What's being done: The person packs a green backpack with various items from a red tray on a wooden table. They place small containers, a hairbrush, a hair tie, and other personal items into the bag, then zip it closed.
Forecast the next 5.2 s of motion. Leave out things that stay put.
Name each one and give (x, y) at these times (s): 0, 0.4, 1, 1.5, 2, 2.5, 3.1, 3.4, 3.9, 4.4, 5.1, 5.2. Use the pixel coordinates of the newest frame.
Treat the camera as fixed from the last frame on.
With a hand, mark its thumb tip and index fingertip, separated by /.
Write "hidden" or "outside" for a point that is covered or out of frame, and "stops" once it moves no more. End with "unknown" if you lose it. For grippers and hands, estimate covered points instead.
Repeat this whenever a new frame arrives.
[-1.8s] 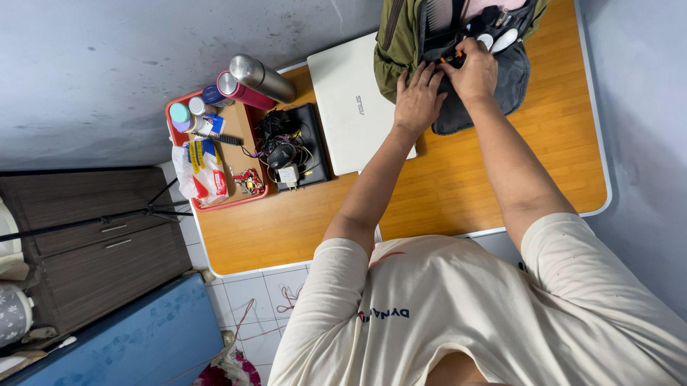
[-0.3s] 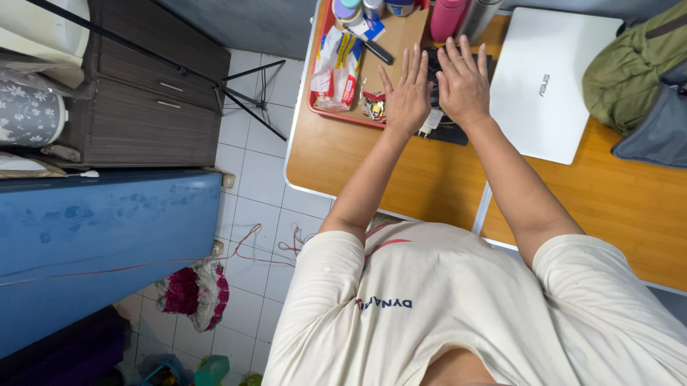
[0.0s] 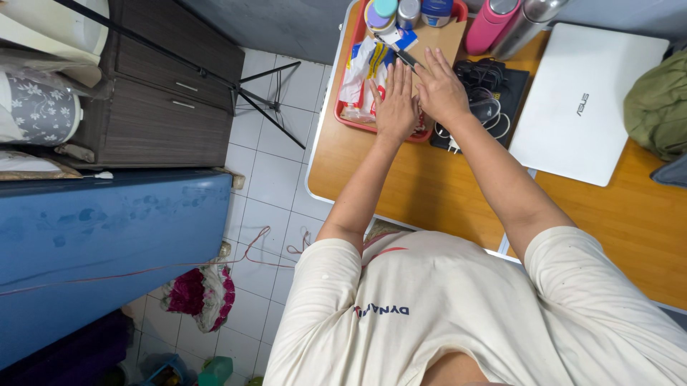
black hairbrush: (405, 57) (405, 57) (426, 66) (497, 66) outside outside outside outside hidden hidden hidden hidden
left hand: (416, 96)/(406, 65) (404, 98)/(392, 69) (414, 101)/(411, 67) (499, 78)/(500, 55) outside outside outside outside outside outside (670, 136)/outside (633, 141)/(662, 96)
right hand: (420, 87)/(417, 66) (415, 87)/(410, 65) (429, 82)/(425, 78) (522, 82)/(523, 68) outside outside outside outside outside outside outside (669, 132)/outside

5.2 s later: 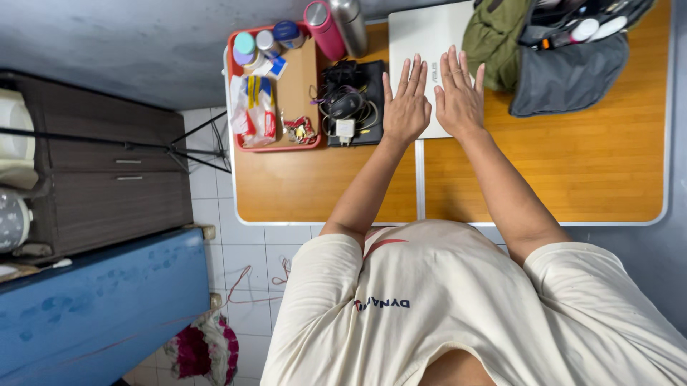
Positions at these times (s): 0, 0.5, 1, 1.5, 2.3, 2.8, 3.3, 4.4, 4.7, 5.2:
red patterned key strap: (301, 128) (301, 128) (301, 128) (301, 128) (307, 133) (303, 120) (298, 111) (370, 82) (439, 79) (536, 48)
left hand: (423, 101)/(422, 63) (331, 137)/(321, 105) (292, 150)/(276, 131) (279, 158)/(275, 142) (266, 147)/(267, 136) (277, 137)/(264, 114) (276, 127)/(257, 104) (363, 79)/(354, 70) (454, 76)/(441, 69) (544, 41)/(540, 32)
right hand: (437, 87)/(444, 55) (334, 126)/(334, 100) (300, 139)/(294, 126) (293, 141)/(290, 138) (289, 132)/(287, 126) (269, 124)/(267, 119) (264, 114)/(264, 109) (376, 99)/(377, 90) (465, 81)/(466, 70) (591, 36)/(596, 24)

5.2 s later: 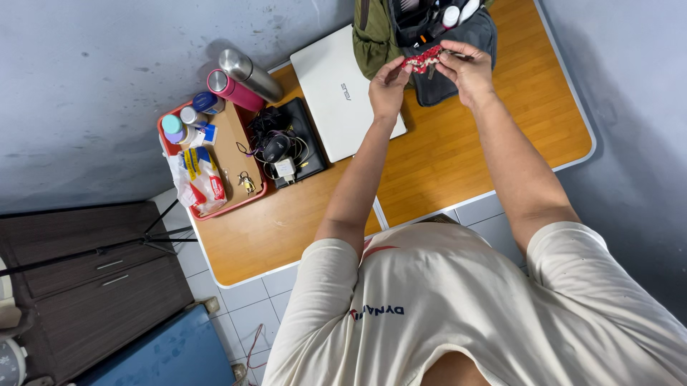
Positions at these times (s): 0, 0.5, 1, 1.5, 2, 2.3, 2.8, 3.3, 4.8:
red patterned key strap: (423, 59) (424, 37) (423, 43) (424, 48) (432, 41) stops
yellow charm keychain: (246, 182) (246, 182) (246, 182) (246, 182) (246, 182) (246, 182) (246, 182) (242, 197) (242, 159)
left hand: (409, 67)/(405, 60) (415, 41)/(409, 32) (417, 45)/(412, 32) (413, 50)/(414, 39) (399, 82)/(394, 52) (347, 126)/(335, 97) (238, 192)/(220, 172) (220, 217)/(211, 201) (216, 172)/(222, 162)
right hand: (442, 54)/(443, 44) (447, 26)/(448, 16) (446, 26)/(444, 18) (457, 41)/(444, 26) (412, 78)/(410, 50) (354, 121)/(347, 93) (240, 186)/(227, 170) (227, 214)/(217, 201) (210, 187)/(202, 177)

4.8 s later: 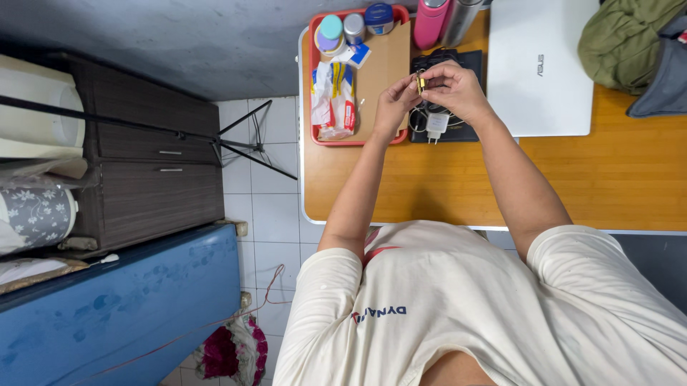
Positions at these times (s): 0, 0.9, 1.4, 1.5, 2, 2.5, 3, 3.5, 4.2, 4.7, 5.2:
yellow charm keychain: (421, 83) (664, 41) outside outside outside outside outside stops
left hand: (414, 82)/(419, 75) outside outside outside outside outside outside (618, 71)/(622, 26) (411, 94)/(397, 64) (344, 72)/(328, 52) (334, 60)/(318, 40)
right hand: (424, 94)/(422, 79) outside outside outside outside outside outside (644, 60)/(657, 20) (428, 79)/(424, 50) (352, 60)/(349, 40) (329, 37)/(330, 1)

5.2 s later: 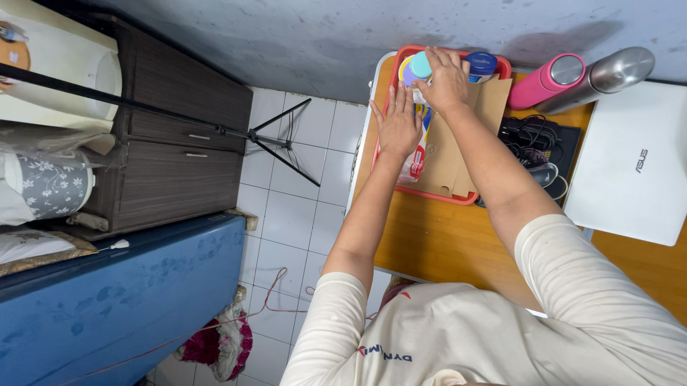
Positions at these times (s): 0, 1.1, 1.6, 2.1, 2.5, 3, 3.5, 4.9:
round teal container: (422, 64) (563, 130) outside outside outside outside outside hidden
left hand: (417, 113)/(406, 88) (570, 139)/(559, 137) outside outside outside outside outside (451, 139)/(438, 107)
right hand: (416, 85)/(429, 49) (598, 155)/(629, 120) outside outside outside outside outside (466, 126)/(469, 105)

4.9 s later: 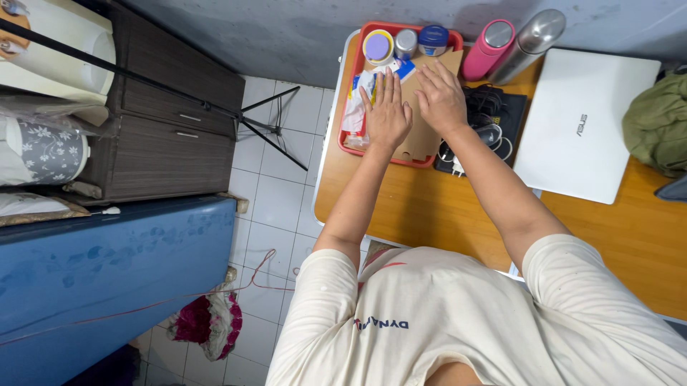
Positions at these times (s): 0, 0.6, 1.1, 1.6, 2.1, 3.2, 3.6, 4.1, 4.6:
round purple container: (377, 46) (385, 53) (388, 57) (423, 77) (595, 119) outside outside outside outside
left hand: (405, 105)/(393, 76) (376, 84)/(367, 58) (379, 85)/(371, 60) (416, 78)/(410, 77) (619, 122)/(621, 109) outside outside outside outside
right hand: (418, 93)/(419, 73) (384, 66)/(378, 39) (383, 65)/(380, 36) (419, 85)/(427, 50) (648, 130)/(655, 110) outside outside outside outside

